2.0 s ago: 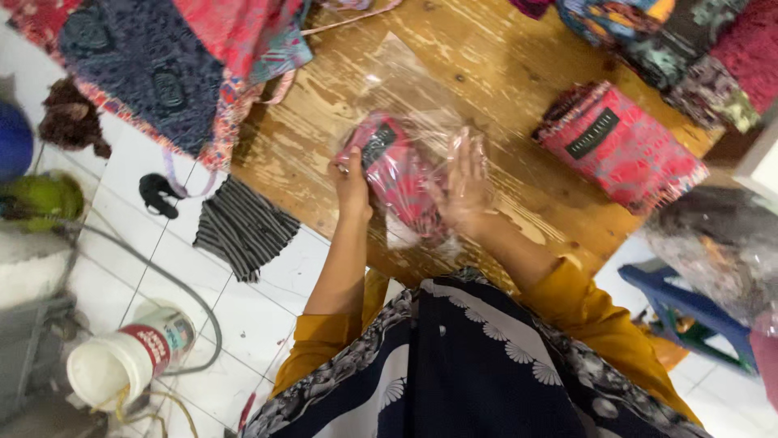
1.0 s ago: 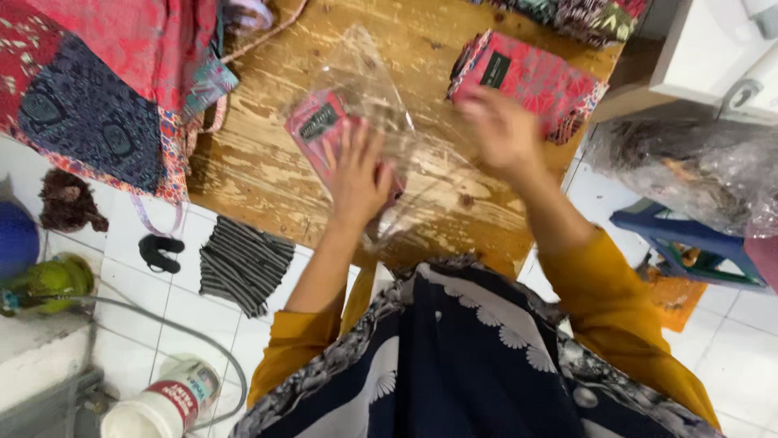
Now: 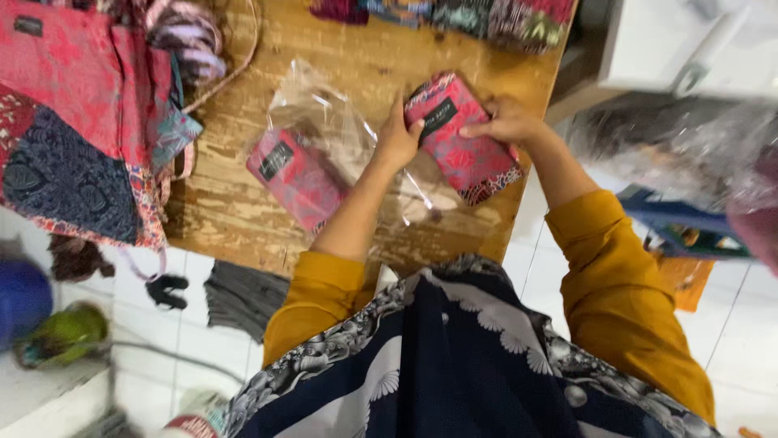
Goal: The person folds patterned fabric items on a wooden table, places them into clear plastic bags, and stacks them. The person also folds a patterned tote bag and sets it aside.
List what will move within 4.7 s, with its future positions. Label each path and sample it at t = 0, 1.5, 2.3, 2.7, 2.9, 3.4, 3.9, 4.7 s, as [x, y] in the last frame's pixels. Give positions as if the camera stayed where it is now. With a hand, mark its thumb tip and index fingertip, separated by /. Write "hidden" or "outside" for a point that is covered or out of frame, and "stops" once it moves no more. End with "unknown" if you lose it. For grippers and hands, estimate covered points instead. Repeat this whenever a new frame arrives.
folded pink patterned fabric bag: [298, 180] [298, 180] [298, 180] [298, 180] [298, 180] [298, 180] [299, 192] [322, 177]
folded pink patterned fabric bag: [463, 137] [439, 210] [424, 180] [415, 160] [386, 149] [301, 133] [289, 133] [372, 159]
clear plastic bag: [331, 152] [324, 172] [333, 161] [321, 149] [321, 156] [320, 160] [318, 167] [354, 191]
left hand: [422, 128]/[403, 94] [420, 213]/[412, 203] [419, 131]/[415, 122] [412, 107]/[409, 106] [413, 109]/[409, 104] [425, 116]/[407, 95] [302, 211]/[271, 195] [313, 252]/[313, 248]
right hand: [465, 139]/[470, 125] [439, 205]/[429, 176] [412, 154]/[408, 142] [444, 203]/[467, 141] [425, 160]/[444, 129] [421, 112]/[385, 108] [395, 113]/[397, 85] [417, 204]/[430, 178]

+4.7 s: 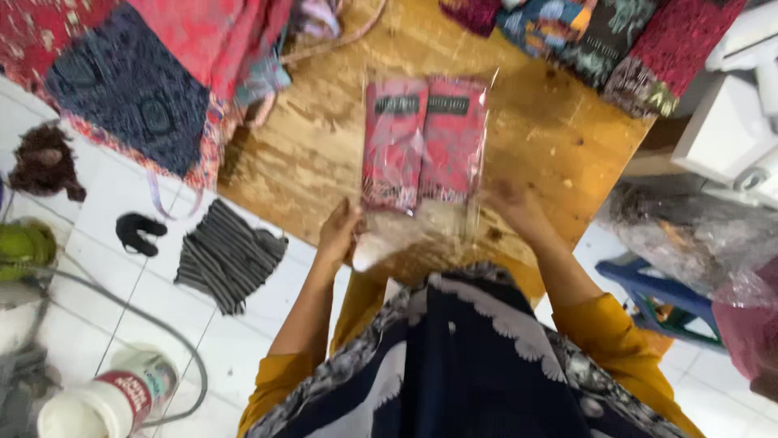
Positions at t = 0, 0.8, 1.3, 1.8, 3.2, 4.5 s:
folded pink patterned fabric bag: [394, 144] [393, 200] [360, 189] [396, 231] [410, 197] [410, 195]
folded pink patterned fabric bag: [452, 140] [461, 191] [424, 191] [412, 177] [453, 148] [459, 144]
clear plastic bag: [423, 164] [427, 200] [390, 195] [416, 201] [444, 180] [450, 177]
left hand: [358, 210]/[356, 208] [335, 178]/[338, 191] [304, 176]/[306, 186] [477, 123]/[460, 118] [412, 128]/[394, 93] [420, 128]/[404, 83]
right hand: [485, 191]/[500, 174] [521, 138]/[519, 150] [479, 153]/[481, 174] [476, 238]/[472, 256] [490, 191]/[498, 177] [478, 212]/[480, 193]

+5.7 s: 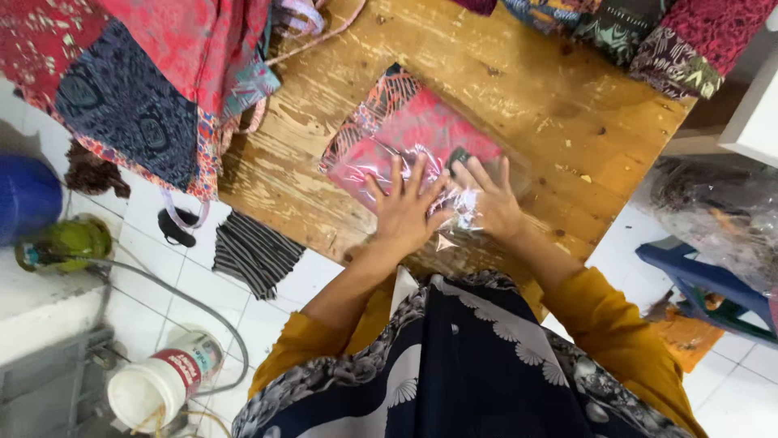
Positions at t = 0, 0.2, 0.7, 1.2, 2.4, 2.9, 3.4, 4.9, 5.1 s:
folded pink patterned fabric bag: [374, 173] [370, 169] [352, 133] [370, 147] [374, 145] [376, 143] [362, 133] [382, 142] [370, 143]
folded pink patterned fabric bag: [435, 128] [430, 121] [416, 105] [435, 127] [443, 128] [443, 125] [425, 108] [449, 120] [439, 119]
clear plastic bag: [419, 164] [415, 157] [400, 141] [410, 159] [417, 154] [416, 151] [405, 141] [424, 150] [412, 148]
left hand: [443, 209]/[438, 167] [453, 224]/[452, 179] [403, 211]/[404, 172] [388, 232]/[392, 229] [391, 231]/[400, 230] [389, 235]/[398, 230] [386, 244]/[386, 238] [401, 250]/[401, 241] [401, 247]/[399, 237]
right hand: [452, 209]/[449, 177] [444, 224]/[436, 188] [467, 218]/[467, 207] [449, 245]/[440, 240] [389, 251]/[385, 248] [408, 259]/[408, 258] [743, 301]/[751, 297] [510, 221]/[505, 215] [476, 236]/[475, 221]

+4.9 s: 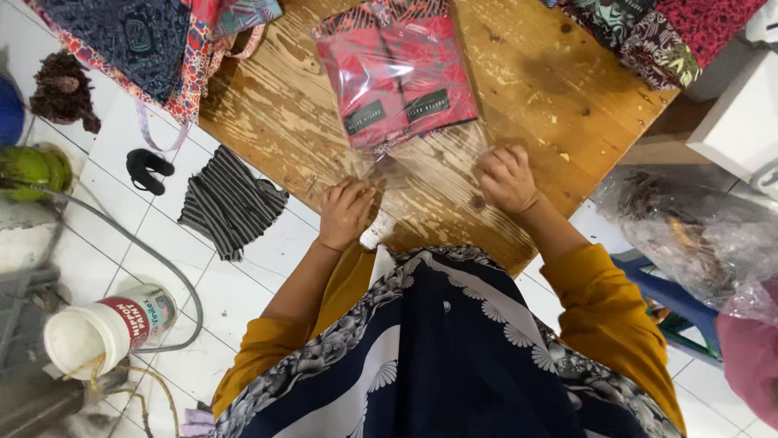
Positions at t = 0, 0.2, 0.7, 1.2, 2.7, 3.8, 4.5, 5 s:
folded pink patterned fabric bag: [360, 82] [348, 82] [345, 87] [356, 100] [376, 135] [441, 55] outside outside
folded pink patterned fabric bag: [428, 66] [417, 64] [409, 61] [418, 77] [436, 118] [456, 32] outside outside
clear plastic bag: [401, 95] [390, 92] [385, 91] [392, 100] [406, 130] [448, 45] outside outside
left hand: [371, 201]/[371, 189] [371, 197]/[369, 186] [364, 200]/[363, 190] [370, 209]/[368, 203] [361, 178]/[358, 173] [344, 91]/[346, 65] outside [90, 32]/[94, 31]
right hand: [480, 176]/[475, 168] [445, 191]/[446, 174] [477, 164]/[471, 159] [481, 176]/[480, 173] [468, 143]/[474, 145] [459, 126]/[473, 92] outside outside

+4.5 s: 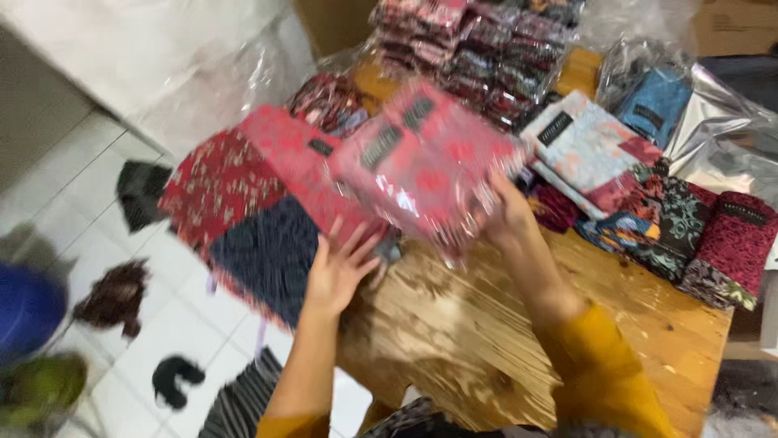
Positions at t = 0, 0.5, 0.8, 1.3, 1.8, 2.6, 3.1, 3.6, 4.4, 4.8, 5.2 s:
folded pink patterned fabric bag: [407, 183] outside hidden hidden hidden hidden hidden hidden hidden hidden hidden
folded pink patterned fabric bag: [456, 144] outside hidden hidden hidden hidden hidden hidden hidden hidden hidden
clear plastic bag: [432, 168] outside hidden hidden hidden hidden hidden hidden hidden hidden hidden
pink, red and navy patchwork tote bag: [274, 207] [274, 207] [274, 207] [333, 210] [312, 192] [351, 189] [454, 228] [573, 309] [495, 382] [517, 372] [505, 371]
left hand: [324, 236]/[352, 222] [249, 241]/[246, 236] [244, 252]/[237, 247] [280, 303]/[258, 295] [290, 282]/[276, 286] [327, 199]/[331, 197] [349, 265]/[349, 243] [374, 269]/[389, 251] [461, 224]/[456, 197] [466, 211]/[469, 194] [470, 199]/[482, 184]
right hand: [497, 171]/[484, 173] outside outside [405, 165]/[413, 160] [394, 172]/[401, 153] [369, 198]/[381, 163] [660, 266]/[648, 232] unknown

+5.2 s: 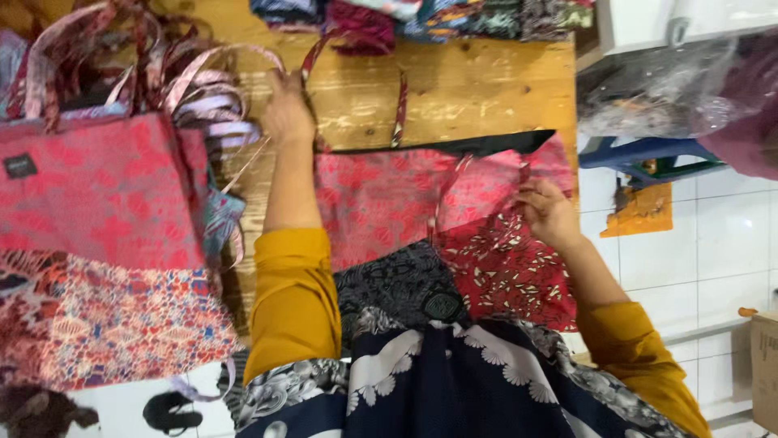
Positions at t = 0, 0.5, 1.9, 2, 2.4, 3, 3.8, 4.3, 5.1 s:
pink, red and navy patchwork tote bag: [438, 237] [443, 240] [467, 240] [462, 240] [462, 250] [456, 216] [466, 203] [423, 222] [403, 254]
left hand: [299, 94]/[297, 67] [302, 93]/[298, 78] [376, 305]/[377, 281] [375, 272]/[376, 254] [416, 258]/[412, 252] [339, 281]/[341, 273] [346, 203]/[336, 198] [337, 317]/[331, 321] [436, 347]/[425, 322]
right hand: [527, 202]/[518, 195] [526, 208]/[522, 201] [549, 328]/[531, 304] [546, 329]/[528, 305] [552, 326]/[540, 302] [574, 231]/[569, 226] [550, 145]/[561, 124] [464, 168]/[469, 144] [422, 315]/[401, 295]

